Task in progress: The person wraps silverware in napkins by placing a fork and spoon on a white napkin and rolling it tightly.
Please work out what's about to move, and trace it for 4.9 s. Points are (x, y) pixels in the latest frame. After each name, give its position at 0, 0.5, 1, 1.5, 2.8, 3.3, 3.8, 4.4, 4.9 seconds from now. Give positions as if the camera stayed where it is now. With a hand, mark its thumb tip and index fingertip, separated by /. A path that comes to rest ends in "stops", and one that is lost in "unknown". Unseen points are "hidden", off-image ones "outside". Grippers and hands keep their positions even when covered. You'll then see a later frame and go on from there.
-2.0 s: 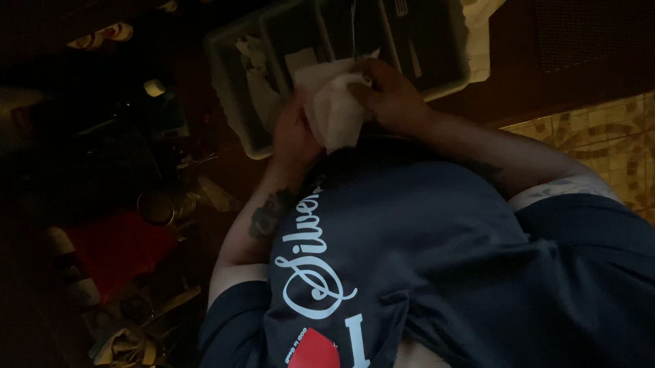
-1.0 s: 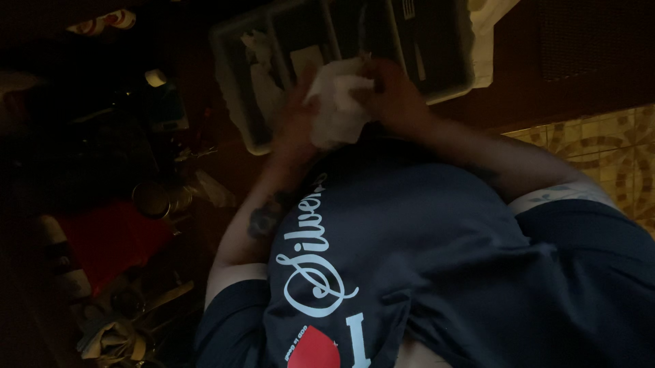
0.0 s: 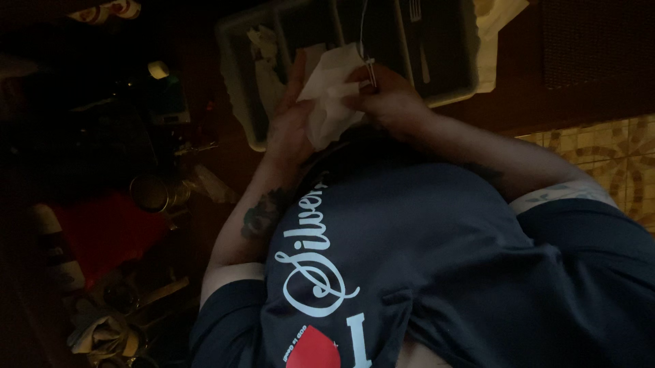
metal fork and spoon set: (368, 63) (369, 61) (373, 53) (353, 84) (338, 95) (336, 86) (340, 98) (337, 95) (349, 91)
white paper napkin: (332, 90) (329, 90) (335, 84) (303, 77) (330, 98) (335, 77) (327, 88) (326, 92) (335, 85)
left hand: (314, 97)/(305, 53) (325, 98)/(331, 77) (322, 93)/(308, 53) (285, 75)/(289, 58) (325, 45)/(324, 9) (332, 49)/outside (334, 49)/outside (328, 56)/outside (321, 53)/(342, 50)
right hand: (347, 99)/(351, 82) (347, 99)/(352, 81) (362, 82)/(368, 68) (375, 106)/(372, 118) (355, 44)/(351, 33) (384, 13)/(370, 2) (355, 65)/(350, 61) (344, 53)/(339, 26) (345, 45)/(351, 41)

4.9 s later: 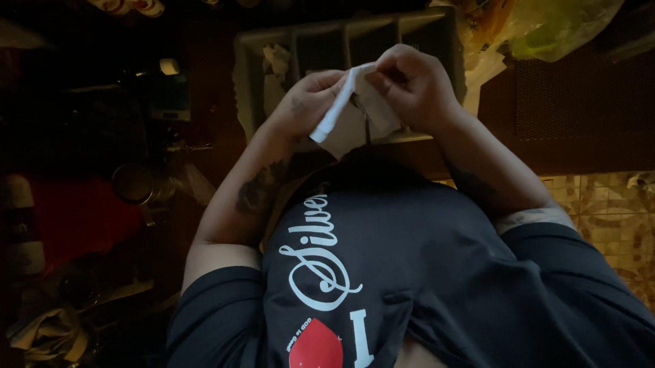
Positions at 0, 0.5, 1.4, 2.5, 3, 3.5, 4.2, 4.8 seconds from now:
metal fork and spoon set: (364, 119) (364, 118) (341, 84) (352, 92) (348, 88) (347, 90) stops
white paper napkin: (354, 110) (368, 112) (318, 62) (341, 87) (331, 83) (319, 72) (322, 77) (316, 79)
left hand: (347, 81)/(363, 83) (361, 101)/(363, 89) (296, 33)/(312, 45) (336, 56)/(350, 70) (324, 63)/(334, 71) (309, 51)/(325, 51) (316, 71)/(320, 55) (321, 72)/(330, 61)
right hand: (372, 78)/(377, 76) (369, 82)/(384, 80) (351, 104)/(349, 112) (346, 73)/(349, 73) (360, 114)/(337, 87) (358, 101)/(351, 109) (358, 103)/(355, 120) (358, 102)/(358, 112)

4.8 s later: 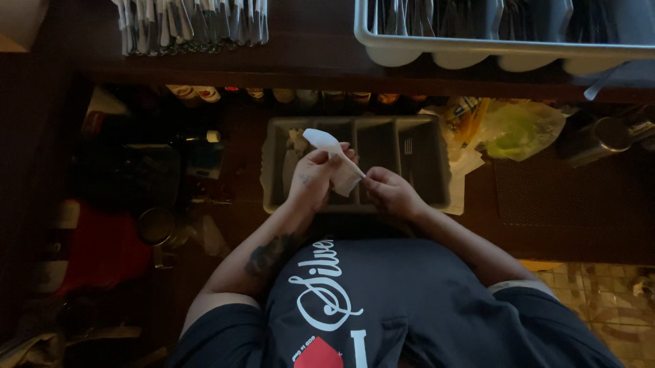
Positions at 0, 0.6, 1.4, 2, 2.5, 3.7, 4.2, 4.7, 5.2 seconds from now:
metal fork and spoon set: (356, 170) (361, 159) (368, 160) (357, 158) (358, 165) (342, 177) (342, 167) (347, 168) (362, 181)
white paper napkin: (334, 157) (337, 141) (341, 134) (330, 131) (332, 134) (315, 155) (317, 143) (322, 147) (344, 172)
left hand: (338, 153)/(346, 146) (352, 144)/(357, 144) (354, 146)/(359, 144) (351, 147)/(355, 148) (351, 150)/(355, 153) (360, 171)/(365, 155) (351, 161)/(364, 164) (365, 170)/(374, 169) (385, 174)/(396, 177)
right hand: (365, 177)/(365, 186) (371, 172)/(372, 185) (380, 171)/(379, 181) (375, 173)/(368, 179) (372, 181)/(372, 183) (369, 189)/(383, 208) (369, 186)/(375, 201) (369, 191)/(373, 196) (371, 199)/(366, 189)

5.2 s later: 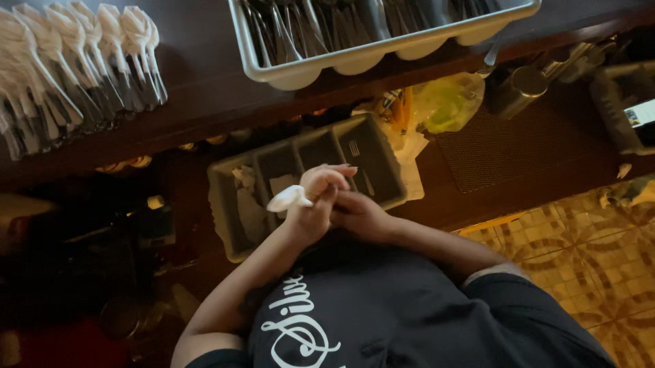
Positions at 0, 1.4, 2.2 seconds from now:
metal fork and spoon set: (312, 199) (335, 186) (196, 130)
white paper napkin: (289, 198) (316, 168) (160, 89)
left hand: (329, 188)/(339, 188) (331, 188)/(337, 182) (191, 131)/(195, 119)
right hand: (328, 212)/(321, 203) (349, 210)/(353, 204) (345, 221)/(345, 199)

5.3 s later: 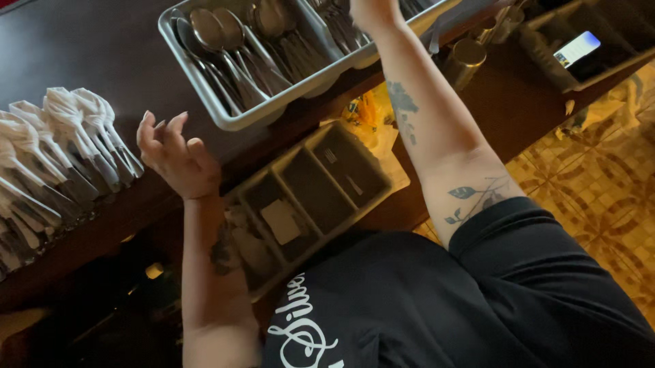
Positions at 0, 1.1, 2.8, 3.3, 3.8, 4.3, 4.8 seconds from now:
metal fork and spoon set: hidden (238, 56) (210, 60) (206, 62) (212, 51) (242, 98) (278, 194)
left hand: (192, 139)/(182, 117) (245, 57)/(251, 50) (214, 58)/(219, 47) (211, 56)/(219, 50) (214, 48)/(224, 41) (260, 97)/(265, 89) (275, 196)/(286, 188)
right hand: (356, 5)/outside (268, 74)/(244, 19) unknown

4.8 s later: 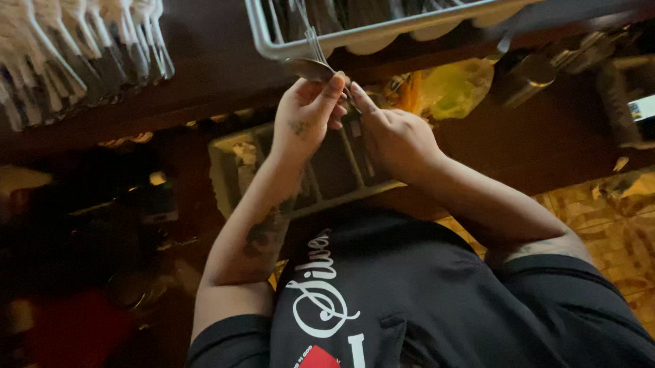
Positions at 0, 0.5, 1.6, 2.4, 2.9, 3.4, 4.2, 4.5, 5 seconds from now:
metal fork and spoon set: (338, 82) (322, 189) (363, 159) (349, 164) stops
white paper napkin: hidden hidden (303, 188) (323, 192) (331, 186) stops
left hand: (337, 79)/(345, 83) (293, 165)/(307, 160) (298, 179)/(300, 167) (305, 192)/(308, 185) (290, 190)/(295, 188) (290, 184)/(293, 191) (290, 192)/(293, 190) (284, 184)/(295, 188) (289, 193)/(292, 191)
right hand: (366, 128)/(357, 86) (343, 209)/(331, 200) (353, 178)/(353, 174) (328, 202)/(325, 186) (336, 186)/(336, 175) (339, 186)/(340, 177) (339, 189)/(343, 184) (336, 187)/(337, 179) (336, 188)/(338, 178)

